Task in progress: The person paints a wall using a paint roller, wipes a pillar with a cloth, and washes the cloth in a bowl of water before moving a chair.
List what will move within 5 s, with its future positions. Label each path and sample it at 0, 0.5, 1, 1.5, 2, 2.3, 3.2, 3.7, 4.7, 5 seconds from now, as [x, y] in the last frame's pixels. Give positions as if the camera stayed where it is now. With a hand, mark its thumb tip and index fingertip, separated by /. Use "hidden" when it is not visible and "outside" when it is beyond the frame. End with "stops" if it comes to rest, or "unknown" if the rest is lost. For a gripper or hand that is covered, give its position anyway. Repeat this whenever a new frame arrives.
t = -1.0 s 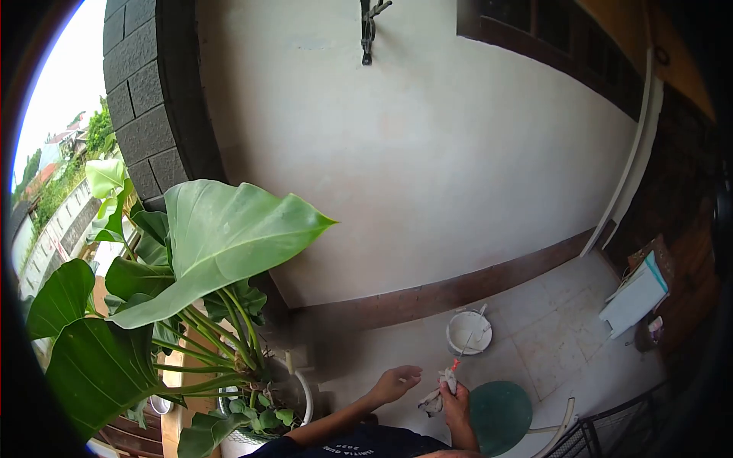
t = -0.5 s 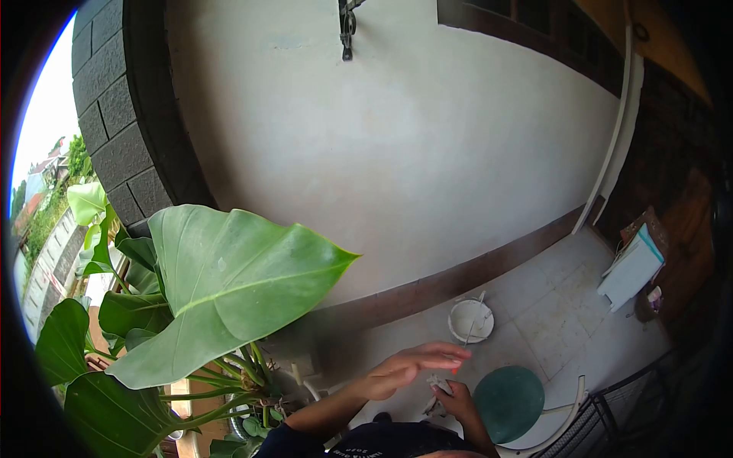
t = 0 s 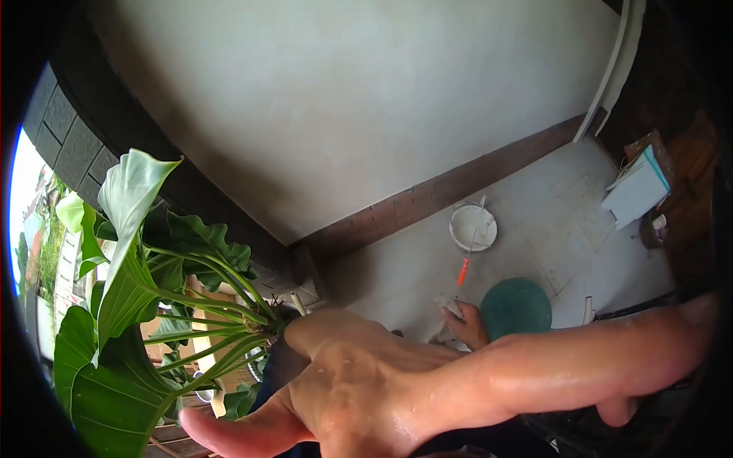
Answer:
green-seated chair with cream frame: [518, 311] [518, 311] [518, 311] [519, 318] [496, 317] [491, 317] [495, 299] [480, 297] [476, 309] [475, 307]
white paint bucket: [473, 228] [473, 228] [473, 228] [473, 228] [473, 228] [473, 228] [473, 228] [473, 228] [463, 226] [456, 229]
stained white cloth: [449, 314] [483, 354] [504, 377] [500, 389] [489, 396] [494, 395] [502, 390] [501, 395] stops
left hand: [255, 399]/outside [355, 379]/[581, 405] [460, 346]/[519, 315] [389, 286]/[387, 289] [372, 328]/[369, 331] [374, 330]/[370, 332] [422, 292]/[417, 290] [471, 254]/[471, 257] [448, 242]/[447, 243] [439, 240]/[438, 242]
right hand: [443, 310]/[444, 315] [489, 331]/[499, 328] [522, 363]/[534, 375] [512, 375]/[518, 382] [500, 381]/[518, 384] [500, 383]/[521, 378] [506, 378]/[528, 375] [510, 384]/[534, 384] stops

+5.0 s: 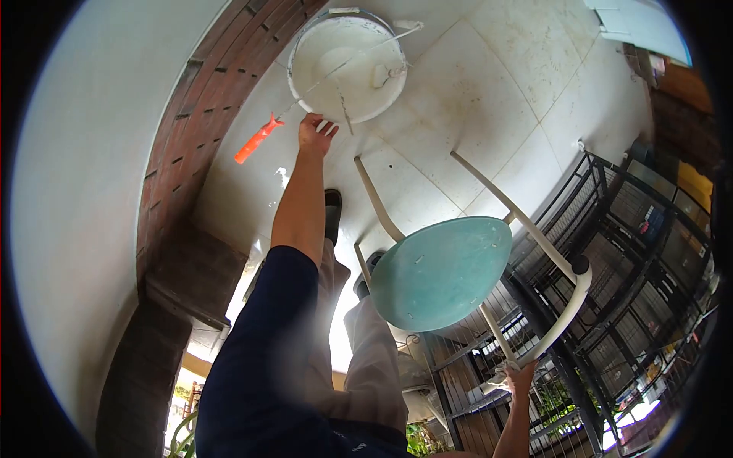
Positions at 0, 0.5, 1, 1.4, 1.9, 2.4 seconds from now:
green-seated chair with cream frame: [443, 274] [429, 261] [430, 284] [375, 294] [351, 283] [357, 305]
stained white cloth: [495, 384] [484, 386] [487, 376] [457, 382] [450, 378] [457, 375]
left hand: [318, 114]/[319, 111] [333, 215]/[336, 212] [366, 286]/[353, 277] [311, 291]/[305, 281] [306, 310]/[292, 292] [315, 391]/[311, 385]
right hand: [505, 368]/[535, 355] [492, 369]/[515, 357] [496, 364]/[519, 347] [463, 376]/[492, 353] [456, 367]/[488, 349] [449, 372]/[495, 344]

